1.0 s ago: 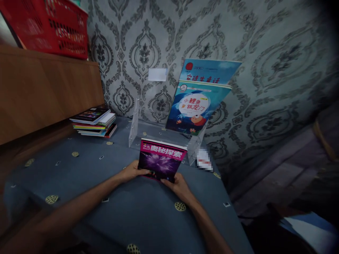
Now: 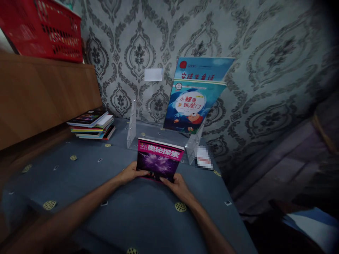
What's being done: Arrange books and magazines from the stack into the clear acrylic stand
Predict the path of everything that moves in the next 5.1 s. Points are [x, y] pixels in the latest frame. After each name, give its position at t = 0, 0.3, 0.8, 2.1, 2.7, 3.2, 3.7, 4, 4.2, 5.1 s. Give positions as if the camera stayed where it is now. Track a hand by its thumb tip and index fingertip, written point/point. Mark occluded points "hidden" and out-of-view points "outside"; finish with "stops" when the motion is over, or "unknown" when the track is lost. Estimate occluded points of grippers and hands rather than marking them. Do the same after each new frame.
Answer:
magenta and purple magazine: [158, 160] [157, 160] [162, 159] [171, 134] [187, 128] stops
left hand: [150, 173]/[151, 171] [149, 173]/[150, 169] [154, 166]/[154, 157] [156, 136]/[157, 132] [168, 130]/[171, 123] unknown
right hand: [159, 178]/[163, 184] [159, 177]/[163, 184] [165, 172]/[163, 174] [180, 141]/[178, 134] [197, 134]/[194, 129] [198, 136]/[195, 133] [195, 138]/[197, 127] [194, 139]/[197, 129] [193, 140]/[197, 128] [201, 140]/[199, 132]

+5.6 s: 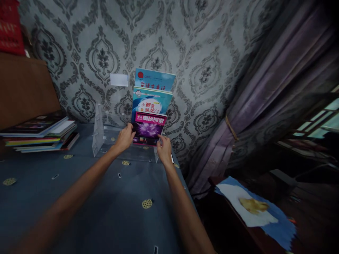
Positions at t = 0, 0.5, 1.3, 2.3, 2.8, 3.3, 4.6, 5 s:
dark blue military magazine: [36, 124] [36, 124] [31, 126] [25, 146] [65, 199] [93, 191] [116, 195] [117, 194]
left hand: [134, 132]/[135, 128] [133, 137]/[133, 129] [51, 135]/[42, 128] [46, 151]/[52, 152] [88, 188]/[93, 180] [83, 177]/[84, 172] [107, 184]/[112, 179] [102, 220]/[115, 191]
right hand: [158, 141]/[157, 134] [157, 140]/[155, 138] [157, 144]/[155, 144] [134, 170]/[131, 170] [133, 171]/[130, 171] [125, 178]/[121, 176] [130, 184]/[131, 172] [130, 183]/[133, 174]

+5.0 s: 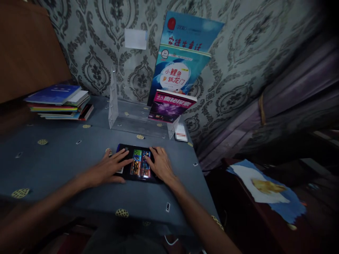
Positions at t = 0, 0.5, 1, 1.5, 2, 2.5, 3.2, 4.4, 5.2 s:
dark blue military magazine: [136, 163] [136, 165] [136, 167] [134, 168] [134, 165] [134, 163] [135, 164] [135, 150] [138, 157]
left hand: [123, 181]/[132, 160] [124, 154]/[127, 153] [123, 156]/[125, 151] [123, 155]/[131, 149] [126, 149]/[133, 146] [126, 149]/[134, 146] [127, 148]/[131, 144] [130, 140]/[132, 132] [133, 152]/[137, 138]
right hand: [146, 155]/[148, 148] [147, 151]/[148, 157] [125, 152]/[126, 142] [138, 151]/[138, 143] [135, 163]/[136, 149] [117, 193]/[108, 182] [136, 164]/[135, 154] [145, 150]/[150, 141] [158, 149]/[153, 144]

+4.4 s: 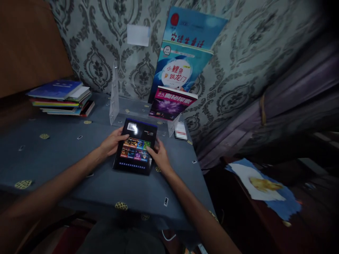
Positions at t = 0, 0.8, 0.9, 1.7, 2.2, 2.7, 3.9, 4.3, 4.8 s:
dark blue military magazine: [136, 146] [138, 152] [138, 151] [143, 141] [145, 132] [139, 147] [137, 157] [138, 157] [143, 155]
left hand: [131, 136]/[133, 128] [134, 148]/[138, 134] [132, 144]/[135, 127] [131, 134]/[131, 128] [133, 123]/[134, 119] [133, 134]/[136, 129] [149, 159]/[148, 142] [148, 149]/[145, 141] [140, 127]/[141, 133]
right hand: [145, 146]/[150, 138] [159, 145]/[154, 140] [160, 145]/[155, 139] [157, 142]/[155, 145] [158, 135]/[155, 136] [153, 145]/[150, 147] [158, 135]/[151, 145] [154, 143]/[150, 144] [159, 137]/[154, 137]

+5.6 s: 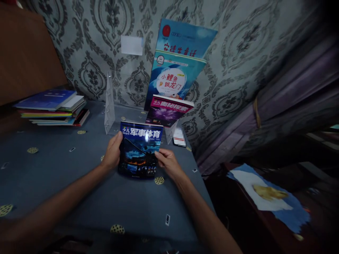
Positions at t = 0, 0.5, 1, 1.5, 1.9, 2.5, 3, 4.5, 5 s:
dark blue military magazine: [140, 150] [140, 146] [140, 146] [139, 147] [138, 147] [155, 140] [162, 132] [171, 102] [166, 106]
left hand: [122, 130]/[130, 132] [125, 133]/[133, 134] [134, 142]/[133, 143] [136, 152]/[135, 143] [136, 154]/[137, 144] [154, 144]/[151, 136] [152, 131]/[151, 127] [156, 104]/[156, 101] [153, 108]/[151, 108]
right hand: [153, 152]/[152, 156] [153, 150]/[152, 156] [151, 153]/[149, 152] [150, 155]/[148, 150] [150, 156]/[148, 149] [165, 147]/[164, 142] [172, 141]/[171, 138] [181, 111]/[178, 108] [179, 113]/[175, 112]

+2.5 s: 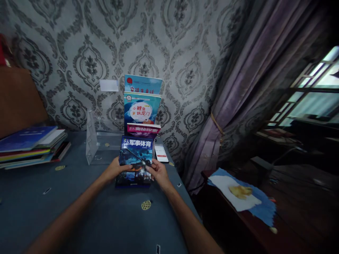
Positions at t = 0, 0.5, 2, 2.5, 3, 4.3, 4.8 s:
dark blue military magazine: [135, 162] [141, 153] [144, 127] [141, 130] [142, 130] [141, 133] [140, 133]
left hand: [134, 166]/[132, 158] [132, 154]/[131, 150] [131, 130]/[131, 127] [130, 133]/[129, 133] [131, 132]/[127, 128] [129, 137]/[128, 137] [129, 133]/[128, 134]
right hand: [145, 167]/[144, 162] [150, 160]/[151, 157] [152, 133]/[151, 130] [152, 135]/[150, 134] unknown

